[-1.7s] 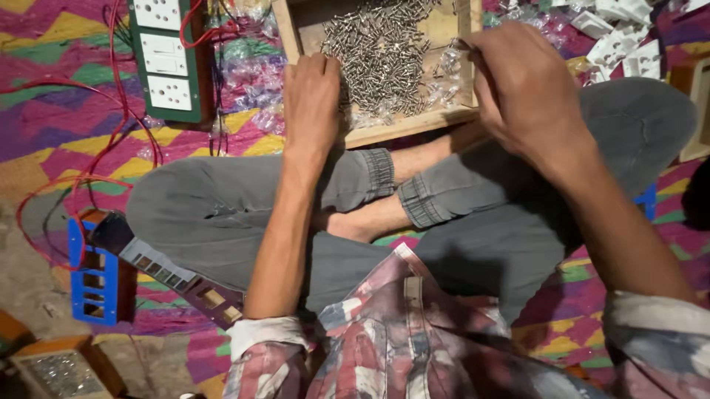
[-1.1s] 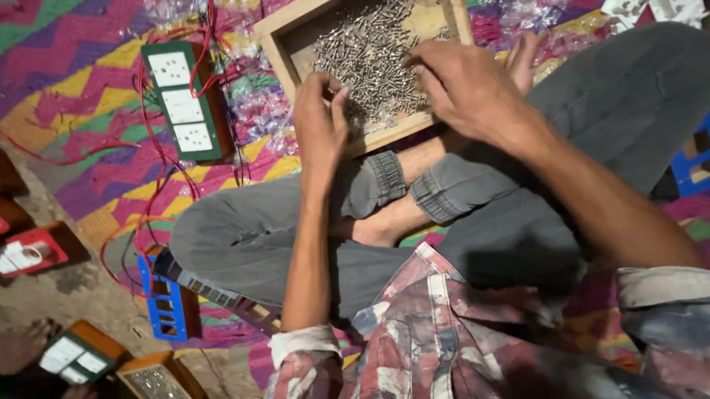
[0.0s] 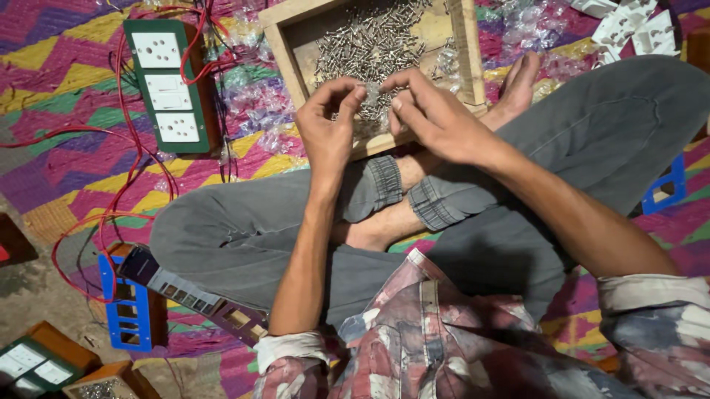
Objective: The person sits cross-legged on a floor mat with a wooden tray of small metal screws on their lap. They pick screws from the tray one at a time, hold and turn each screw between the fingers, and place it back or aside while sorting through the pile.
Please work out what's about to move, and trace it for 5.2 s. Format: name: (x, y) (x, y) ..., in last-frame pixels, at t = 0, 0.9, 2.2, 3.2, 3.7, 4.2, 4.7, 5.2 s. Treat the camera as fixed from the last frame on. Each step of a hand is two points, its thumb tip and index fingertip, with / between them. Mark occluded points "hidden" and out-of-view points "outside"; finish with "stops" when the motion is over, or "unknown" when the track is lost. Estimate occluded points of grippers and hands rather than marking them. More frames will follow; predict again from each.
yellow-handled screwdriver: (438, 78) (456, 28) hidden hidden hidden (424, 66) (422, 74) (421, 83)
small clear plastic screw packet: (372, 94) (382, 123) (367, 110) hidden hidden hidden hidden hidden
small clear plastic screw packet: hidden hidden hidden hidden hidden (413, 80) (377, 89) (369, 84)
left hand: (359, 89)/(358, 85) (369, 118)/(372, 107) (363, 106)/(367, 99) (267, 90)/(224, 72) (321, 83)/(305, 72) (353, 85)/(345, 80) (373, 96)/(366, 87) (360, 88)/(361, 82)
right hand: (395, 102)/(384, 87) (437, 51)/(437, 38) (551, 23)/(566, 22) (407, 104)/(403, 66) (441, 95)/(443, 80) (423, 84)/(426, 76) (387, 91)/(382, 94) (384, 88)/(386, 69)

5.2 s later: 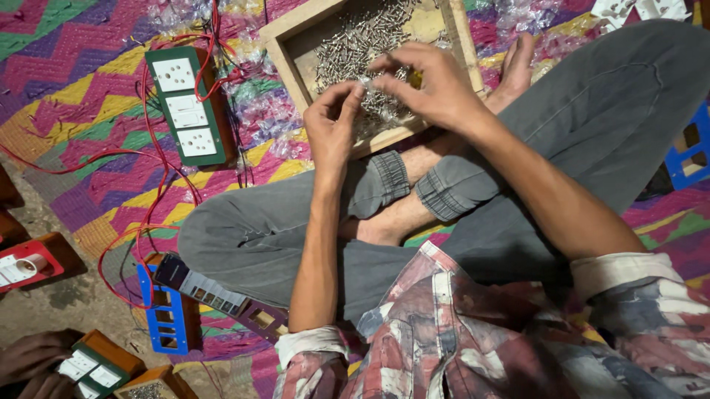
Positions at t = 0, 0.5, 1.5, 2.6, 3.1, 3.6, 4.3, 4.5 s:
yellow-handled screwdriver: (415, 78) (401, 86) hidden (391, 107) (389, 112) (393, 102) (402, 89) (398, 93)
small clear plastic screw packet: (366, 85) (375, 86) (371, 93) (350, 107) (347, 108) (354, 96) (353, 85) (351, 86)
left hand: (358, 90)/(360, 85) (371, 94)/(369, 86) (354, 106)/(368, 90) (338, 91)/(341, 91) (337, 93)/(338, 93) (347, 93)/(343, 92) stops
right hand: (379, 87)/(379, 69) (378, 91)/(386, 77) (377, 82)/(380, 77) (360, 103)/(368, 99) (354, 112)/(364, 110) (360, 105)/(363, 95) (371, 82)/(370, 71) (362, 92)/(363, 83)

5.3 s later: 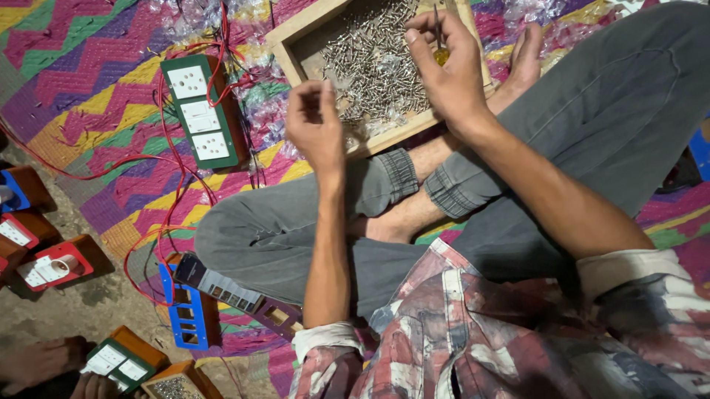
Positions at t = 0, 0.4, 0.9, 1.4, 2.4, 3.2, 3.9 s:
yellow-handled screwdriver: (440, 52) (428, 61) (415, 70) (403, 80) hidden hidden hidden
small clear plastic screw packet: (328, 80) (263, 99) hidden hidden hidden hidden hidden
small clear plastic screw packet: hidden hidden (379, 79) (369, 93) (332, 90) (310, 77) hidden
left hand: (326, 86)/(324, 89) (271, 103)/(253, 94) (369, 87)/(359, 76) (361, 91)/(363, 89) (326, 79)/(325, 77) (302, 87)/(301, 74) (348, 126)/(348, 99)
right hand: (409, 35)/(411, 29) (394, 78)/(392, 56) (388, 73)/(392, 64) (377, 88)/(374, 68) (339, 97)/(336, 82) (319, 97)/(305, 77) (370, 76)/(367, 60)

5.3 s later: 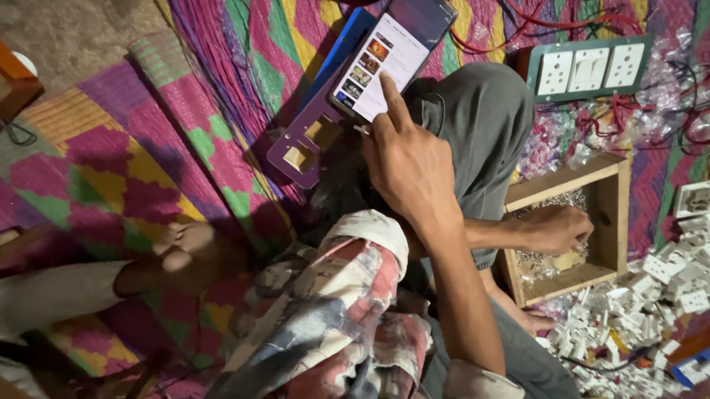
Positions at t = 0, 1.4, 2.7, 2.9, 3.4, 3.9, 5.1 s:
left hand: (516, 229)/(517, 218) (522, 241)/(521, 237) (581, 254)/(573, 249) (586, 257)/(580, 246) (583, 255)/(580, 256) (571, 282)/(572, 278) (535, 253)/(535, 250)
right hand: (363, 135)/(383, 136) (541, 269)/(546, 263) (562, 272)/(559, 276) (566, 269)/(565, 271) (552, 266)/(564, 270) (560, 282)/(566, 281) (548, 272)/(547, 274)

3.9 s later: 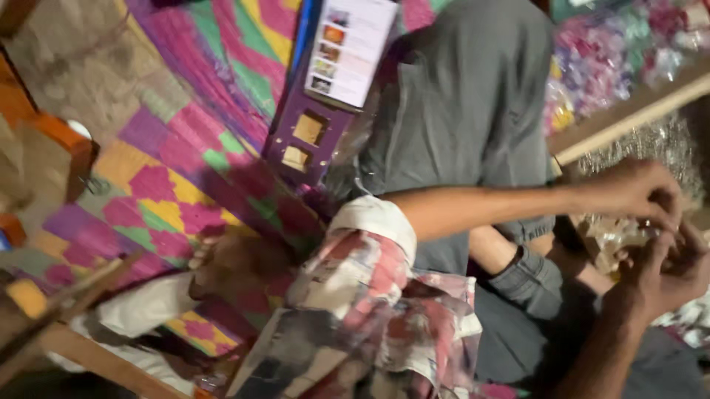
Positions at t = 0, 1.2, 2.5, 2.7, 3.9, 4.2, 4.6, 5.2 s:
yellow-handled screwdriver: hidden (636, 250) (636, 250) (664, 262) hidden hidden hidden (638, 235)
small clear plastic screw packet: hidden (622, 214) (623, 216) (643, 204) hidden hidden hidden hidden
small clear plastic screw packet: hidden hidden hidden hidden (558, 185) (564, 190) (551, 185) (624, 192)
left hand: (683, 230)/(684, 225) (617, 202)/(618, 199) (621, 208)/(622, 206) (640, 187)/(644, 186) (640, 152)/(625, 142) (639, 167)/(624, 155) (636, 166)/(626, 154) (621, 194)/(626, 187)
right hand: (664, 232)/(674, 229) (639, 224)/(639, 226) (644, 221)/(642, 224) (682, 233)/(679, 231) (564, 203)/(561, 202) (569, 206)/(570, 199) (555, 215)/(552, 199) (632, 207)/(645, 194)

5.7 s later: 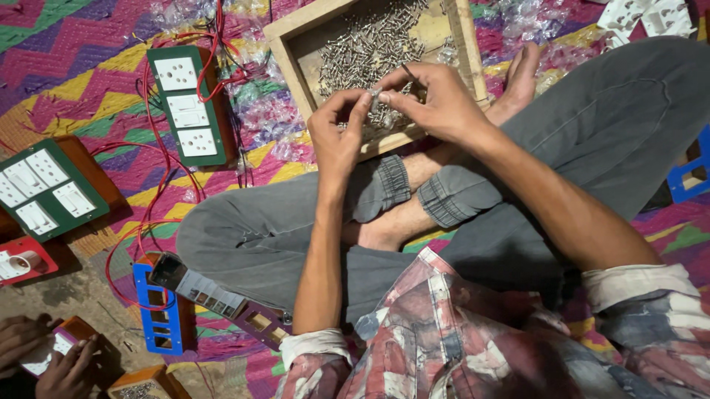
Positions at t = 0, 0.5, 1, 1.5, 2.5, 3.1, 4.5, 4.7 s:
yellow-handled screwdriver: (420, 91) (416, 93) (421, 86) hidden hidden (407, 104) (415, 89) (410, 96)
small clear plastic screw packet: (375, 95) (374, 97) (389, 93) (380, 96) (361, 95) (372, 96) (359, 86) (365, 93)
left hand: (365, 99)/(366, 95) (366, 96)/(367, 93) (381, 99)/(378, 91) (372, 96)/(372, 94) (345, 89)/(342, 85) (365, 94)/(363, 85) (345, 92)/(341, 84) (353, 95)/(352, 93)
right hand: (386, 97)/(384, 88) (381, 102)/(386, 94) (400, 85)/(393, 85) (388, 100)/(385, 86) (382, 99)/(367, 79) (385, 100)/(380, 96) (384, 92)/(379, 78) (376, 97)/(373, 86)

